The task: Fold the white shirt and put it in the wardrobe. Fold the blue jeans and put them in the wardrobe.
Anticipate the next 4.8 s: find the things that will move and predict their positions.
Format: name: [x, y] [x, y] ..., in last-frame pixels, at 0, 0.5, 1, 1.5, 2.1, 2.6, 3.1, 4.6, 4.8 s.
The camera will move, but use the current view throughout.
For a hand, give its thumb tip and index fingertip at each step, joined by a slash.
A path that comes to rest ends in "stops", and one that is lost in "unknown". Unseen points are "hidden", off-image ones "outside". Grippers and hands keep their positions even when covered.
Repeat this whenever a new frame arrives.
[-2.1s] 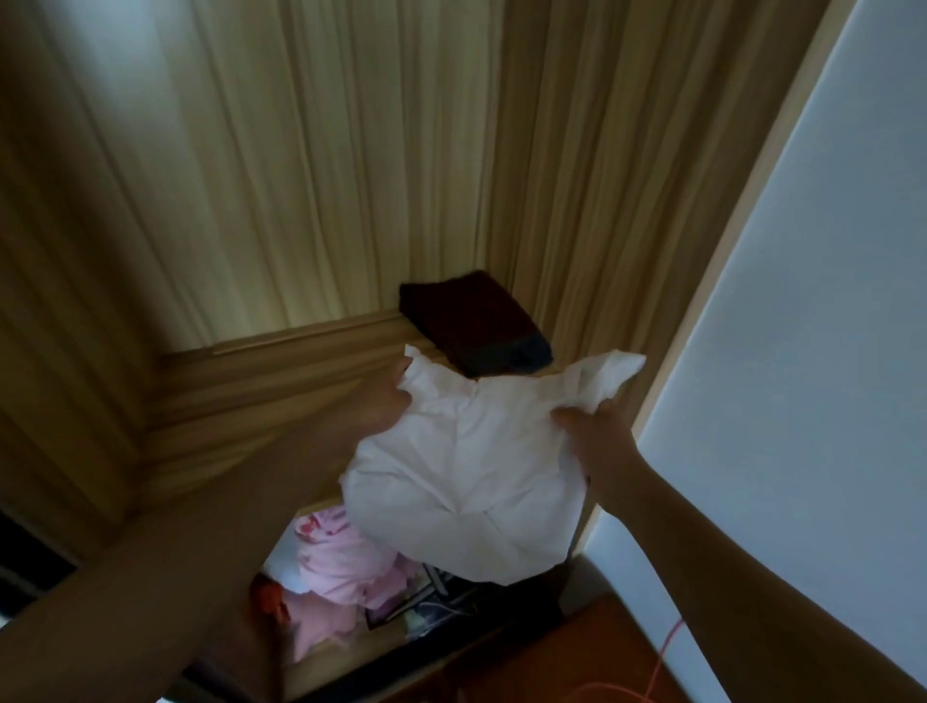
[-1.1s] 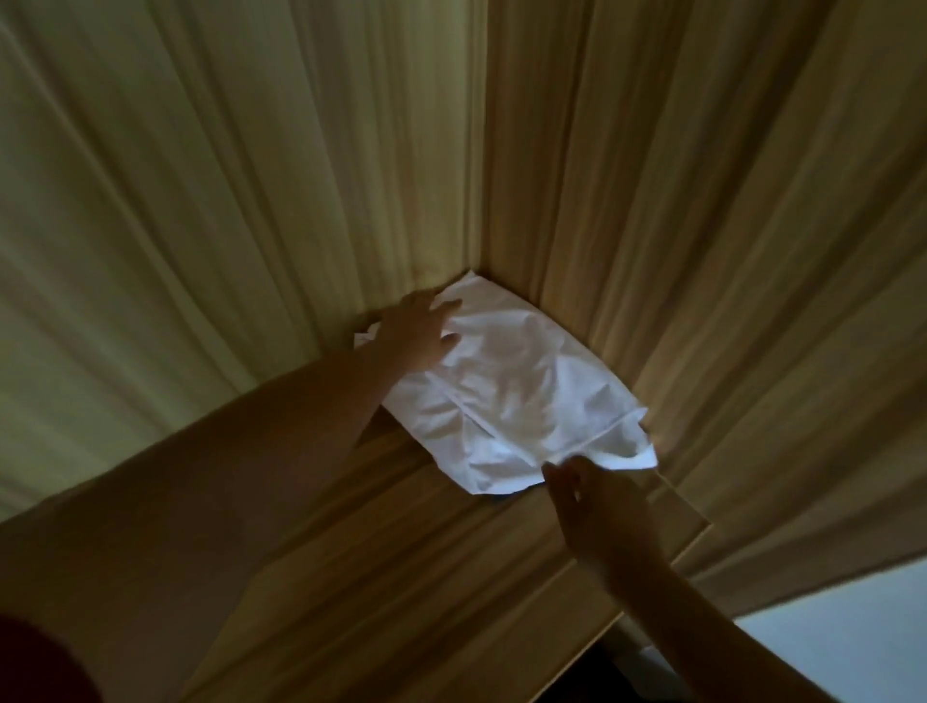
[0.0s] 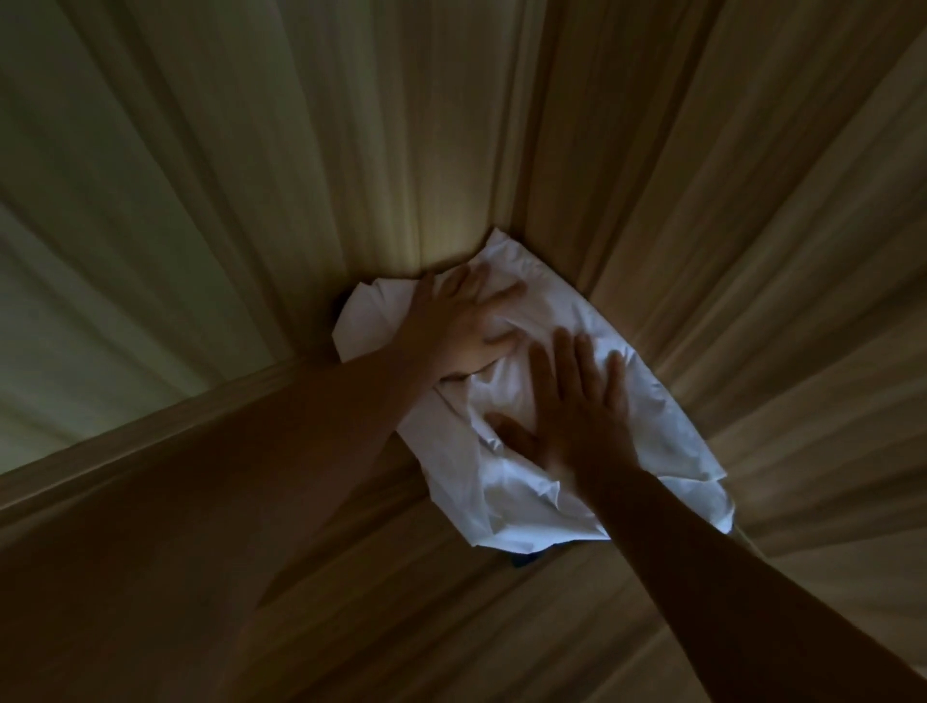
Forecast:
white shirt: [514, 399] [518, 380] [518, 380] [518, 380] hidden hidden hidden hidden hidden
left hand: [520, 336]/[520, 282] [458, 379]/[435, 321] [491, 559]/[481, 484] outside unknown
right hand: [489, 418]/[537, 345] [465, 496]/[509, 407] [594, 667]/[614, 574] unknown

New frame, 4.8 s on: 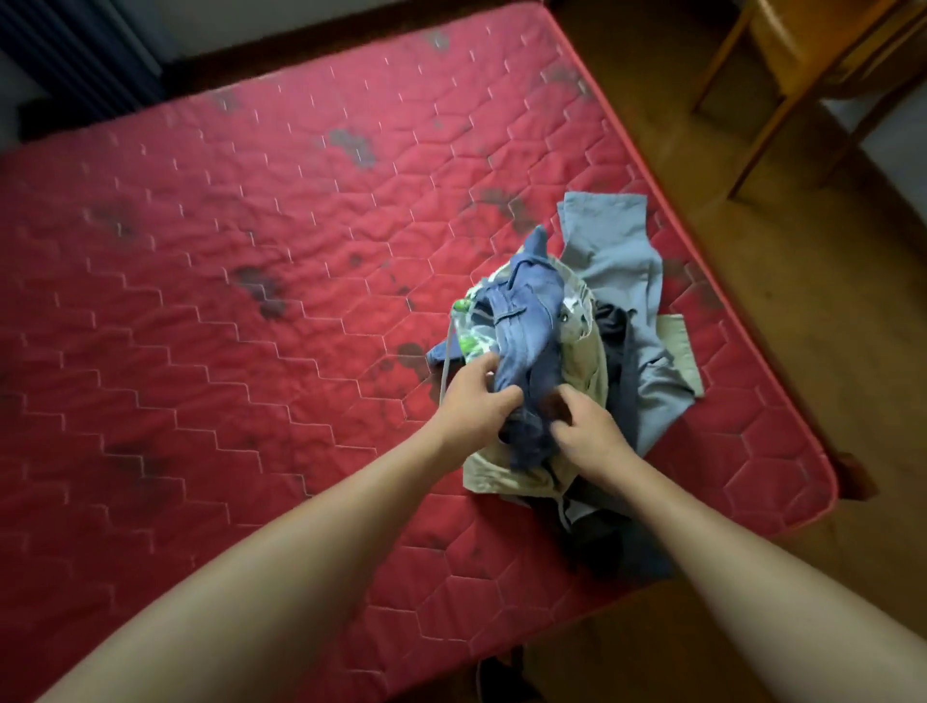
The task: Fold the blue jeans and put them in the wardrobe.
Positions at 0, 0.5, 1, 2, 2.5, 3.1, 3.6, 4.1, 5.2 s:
blue jeans: [521, 341] [320, 557] hidden hidden hidden hidden hidden hidden hidden
left hand: [512, 399]/[511, 389] [243, 522]/[299, 475] unknown
right hand: [554, 422]/[545, 410] [388, 346]/[331, 361] unknown

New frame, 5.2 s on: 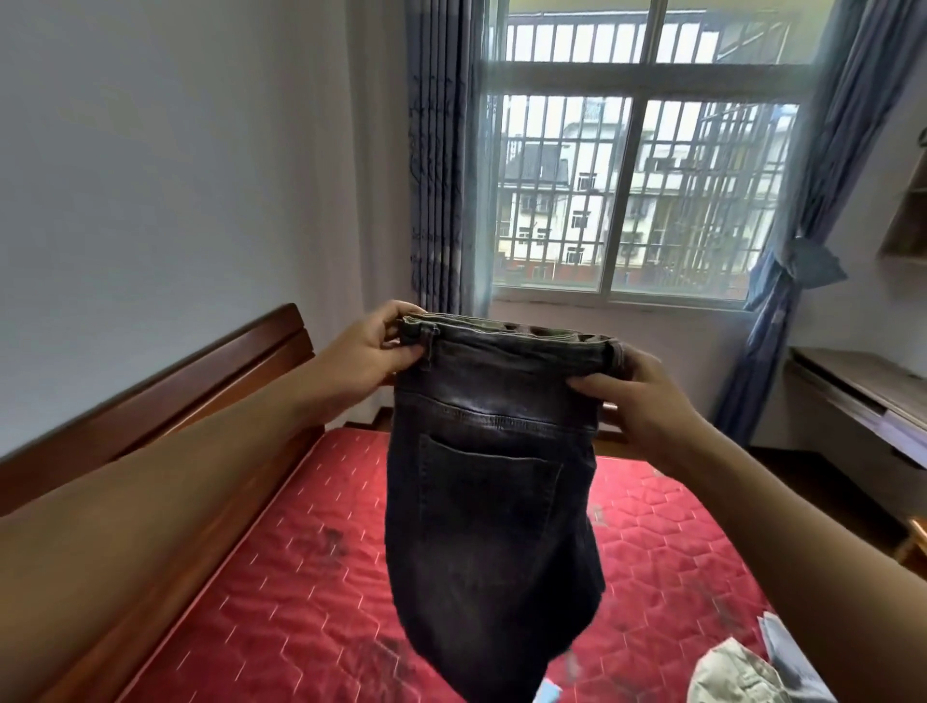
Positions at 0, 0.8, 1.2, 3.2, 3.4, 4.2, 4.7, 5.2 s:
blue jeans: [492, 522] [508, 535] [508, 511] [511, 505] [505, 569] outside [489, 625] [486, 668]
left hand: [421, 352]/[433, 326] [528, 328]/[522, 323] [486, 321]/[487, 315] [419, 338]/[431, 315] unknown
right hand: [561, 387]/[563, 363] [616, 563]/[613, 579] [597, 485]/[574, 473] [594, 373]/[569, 362] unknown

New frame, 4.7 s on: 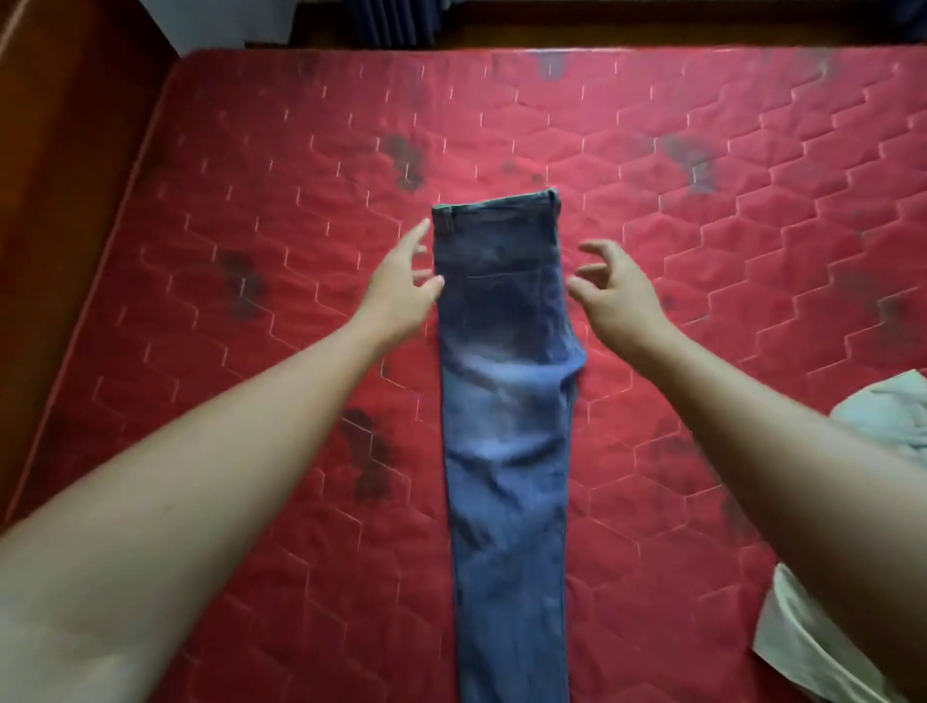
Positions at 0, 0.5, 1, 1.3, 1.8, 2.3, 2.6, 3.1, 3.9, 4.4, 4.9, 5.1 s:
blue jeans: [507, 442] [503, 456] [504, 491] [506, 514] [508, 529] [503, 475] [505, 457] [510, 517] [508, 510] [507, 472] [510, 500] [511, 492]
left hand: [436, 283]/[424, 224] [460, 542]/[455, 525] [476, 598]/[478, 591] [472, 643]/[475, 632] [454, 701]/[463, 655] [454, 444]/[459, 451] [470, 553]/[474, 540] [470, 663]/[466, 625] [479, 586]/[480, 557] [455, 530]/[451, 521] [451, 610]/[439, 580] [494, 532]/[490, 488]
right hand: [568, 287]/[573, 254] [539, 536]/[550, 539] [542, 596]/[547, 601] [561, 657]/[564, 664] outside/[556, 681] [534, 447]/[521, 448] [526, 542]/[519, 535] [546, 654]/[549, 615] [530, 556]/[519, 548] [528, 526]/[525, 533] [565, 589]/[569, 573] [525, 541]/[535, 494]

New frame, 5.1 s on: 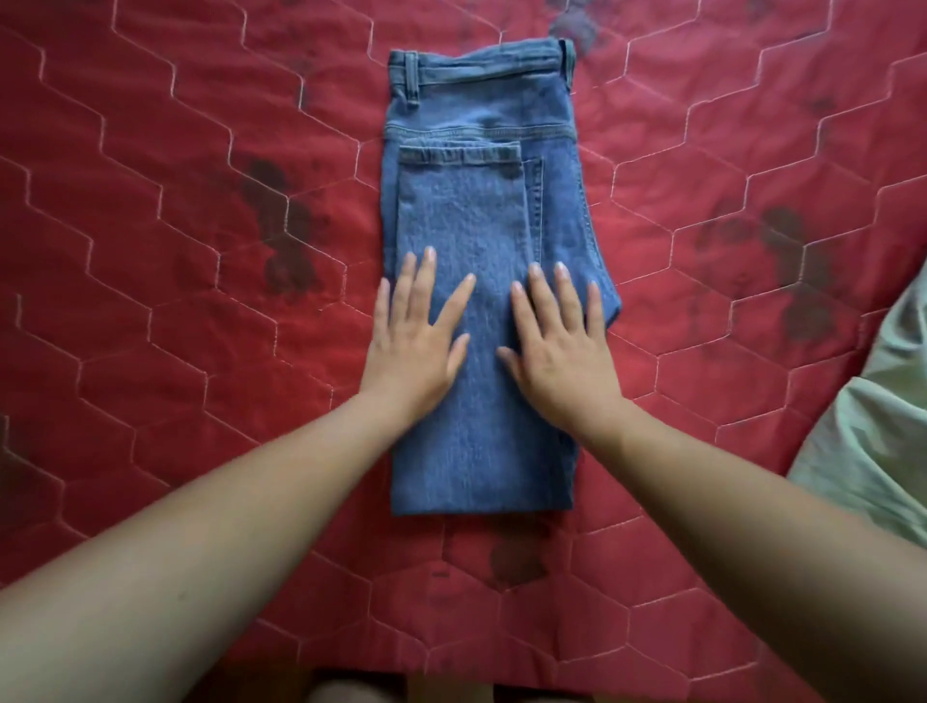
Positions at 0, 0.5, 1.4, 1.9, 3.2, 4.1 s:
left hand: [462, 336]/[460, 277] [471, 326]/[468, 264] [464, 311]/[467, 254] [434, 200]/[418, 131] [461, 272]/[435, 204] [387, 437]/[420, 406]
right hand: [505, 350]/[524, 290] [577, 348]/[602, 342] [542, 287]/[556, 248] [498, 202]/[532, 162] [482, 257]/[501, 200] [562, 444]/[538, 407]

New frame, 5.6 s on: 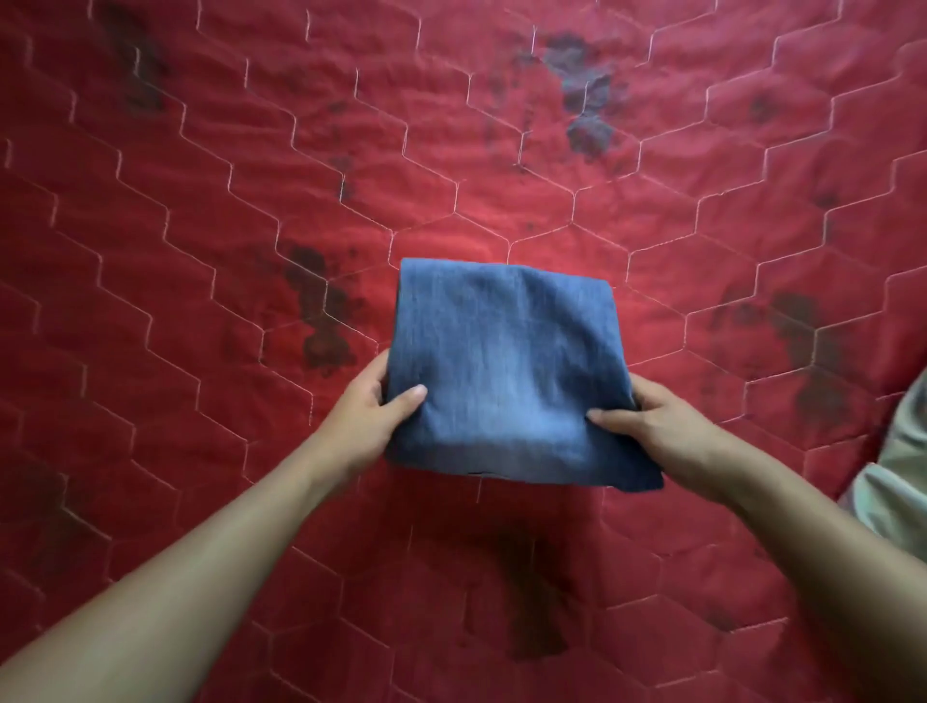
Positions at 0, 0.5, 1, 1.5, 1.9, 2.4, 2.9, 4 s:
blue jeans: [511, 374] [499, 376] [499, 376] [498, 422] [480, 579] [525, 207] [521, 339] [521, 339]
left hand: [426, 391]/[427, 352] [466, 416]/[456, 358] [480, 291]/[475, 243] [477, 348]/[467, 301] [429, 507]/[425, 483] [421, 319]/[435, 252] [488, 356]/[486, 303] [480, 369]/[453, 306]
right hand: [586, 418]/[568, 388] [497, 432]/[514, 367] [498, 311]/[520, 255] [506, 370]/[521, 306] [538, 519]/[549, 499] [611, 297]/[594, 243] [517, 362]/[539, 313] [528, 374]/[574, 330]

